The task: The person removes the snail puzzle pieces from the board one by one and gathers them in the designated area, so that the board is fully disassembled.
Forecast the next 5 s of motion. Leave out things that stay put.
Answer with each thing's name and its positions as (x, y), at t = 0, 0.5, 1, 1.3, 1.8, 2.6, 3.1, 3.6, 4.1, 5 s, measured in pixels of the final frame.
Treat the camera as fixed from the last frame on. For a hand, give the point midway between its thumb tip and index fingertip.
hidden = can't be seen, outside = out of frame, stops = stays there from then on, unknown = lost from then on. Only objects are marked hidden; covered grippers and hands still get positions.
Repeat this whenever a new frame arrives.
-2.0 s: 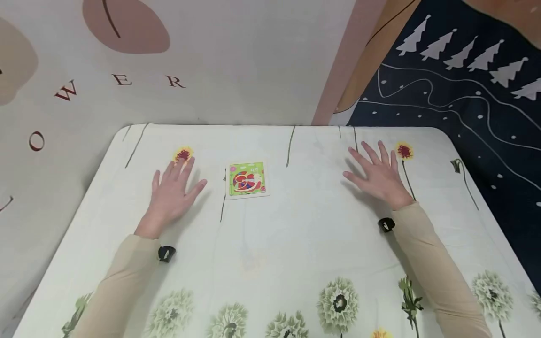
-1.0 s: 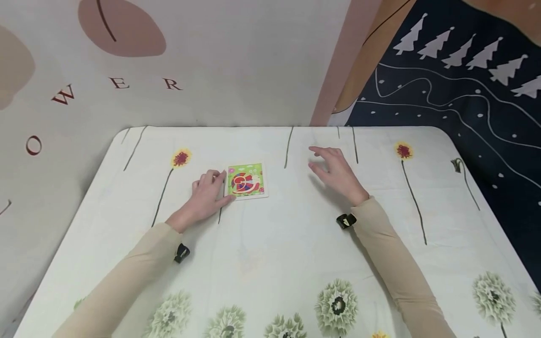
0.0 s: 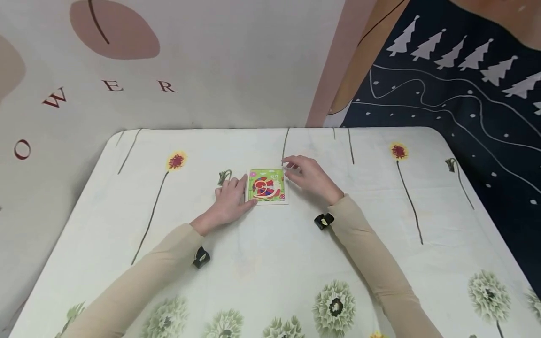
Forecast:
right hand: (276, 167) (258, 176) (250, 173) (248, 174) (244, 173) (247, 174) (246, 176) (245, 174) (246, 172) (249, 170)

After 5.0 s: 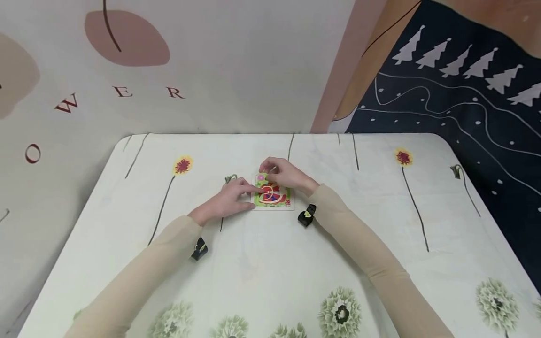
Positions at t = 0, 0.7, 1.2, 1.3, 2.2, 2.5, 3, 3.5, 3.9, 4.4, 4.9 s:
green corner puzzle piece with pink spot: (263, 177) (290, 172) (308, 169) (311, 169) (328, 171) stops
right hand: (255, 175) (284, 167) (303, 163) (305, 162) (323, 165) (323, 161) (301, 165) (280, 172) (267, 175) (263, 179) (264, 179)

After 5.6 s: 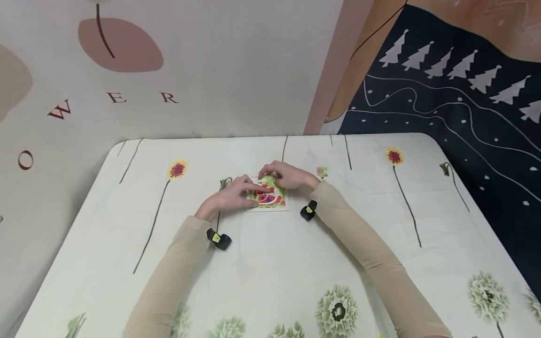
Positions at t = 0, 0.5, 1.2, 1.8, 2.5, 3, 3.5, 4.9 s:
green edge puzzle piece: (267, 180) (268, 180) (277, 177) (294, 178) (316, 173) (330, 170) stops
right hand: (260, 181) (260, 177) (269, 174) (287, 175) (310, 169) (325, 165) (329, 167) (327, 170)

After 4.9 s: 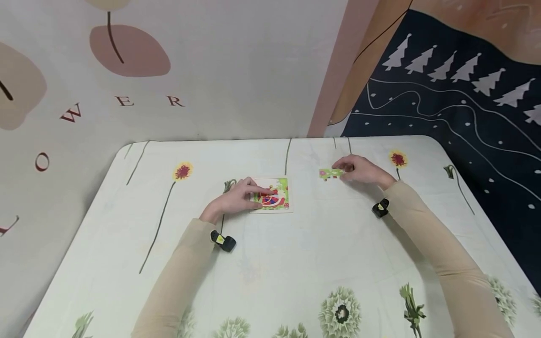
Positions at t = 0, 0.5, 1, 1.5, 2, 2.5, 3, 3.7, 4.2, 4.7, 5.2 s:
light green corner puzzle piece: (283, 183) (283, 183) (283, 183) (283, 183) (283, 183) (283, 183) (282, 186) (282, 185) (285, 179) (294, 179) (310, 179)
left hand: (259, 201) (261, 201) (267, 200) stops
right hand: (330, 172) (331, 173) (327, 170) (306, 174) (286, 177) (275, 180) (274, 186) (272, 186) (276, 181) (285, 177) (302, 177)

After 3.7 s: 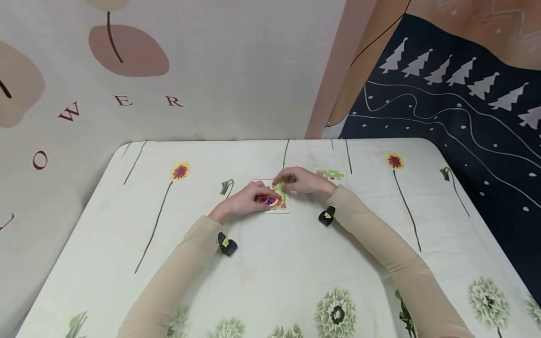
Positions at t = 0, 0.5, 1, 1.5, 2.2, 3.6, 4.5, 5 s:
light green corner puzzle piece: (280, 186) (283, 180) (291, 179) (307, 180) (329, 179) (349, 175) stops
right hand: (270, 186) (274, 181) (283, 178) (299, 178) (321, 177) (342, 173) (344, 171) (327, 178)

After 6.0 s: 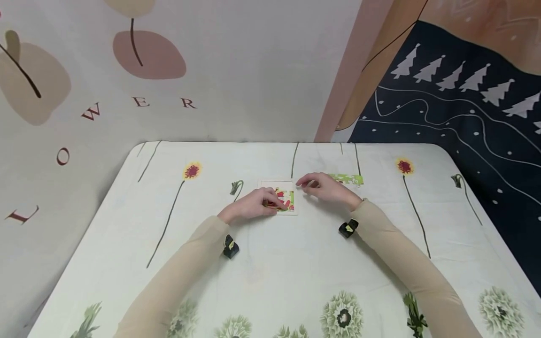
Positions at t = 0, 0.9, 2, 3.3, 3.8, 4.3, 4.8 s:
green puzzle piece with red tab: (288, 195) (289, 195) (288, 194) (305, 193) (317, 193) (332, 190) (345, 189)
right hand: (293, 188) (284, 193) (285, 192) (302, 189) (314, 188) (330, 185) (343, 184)

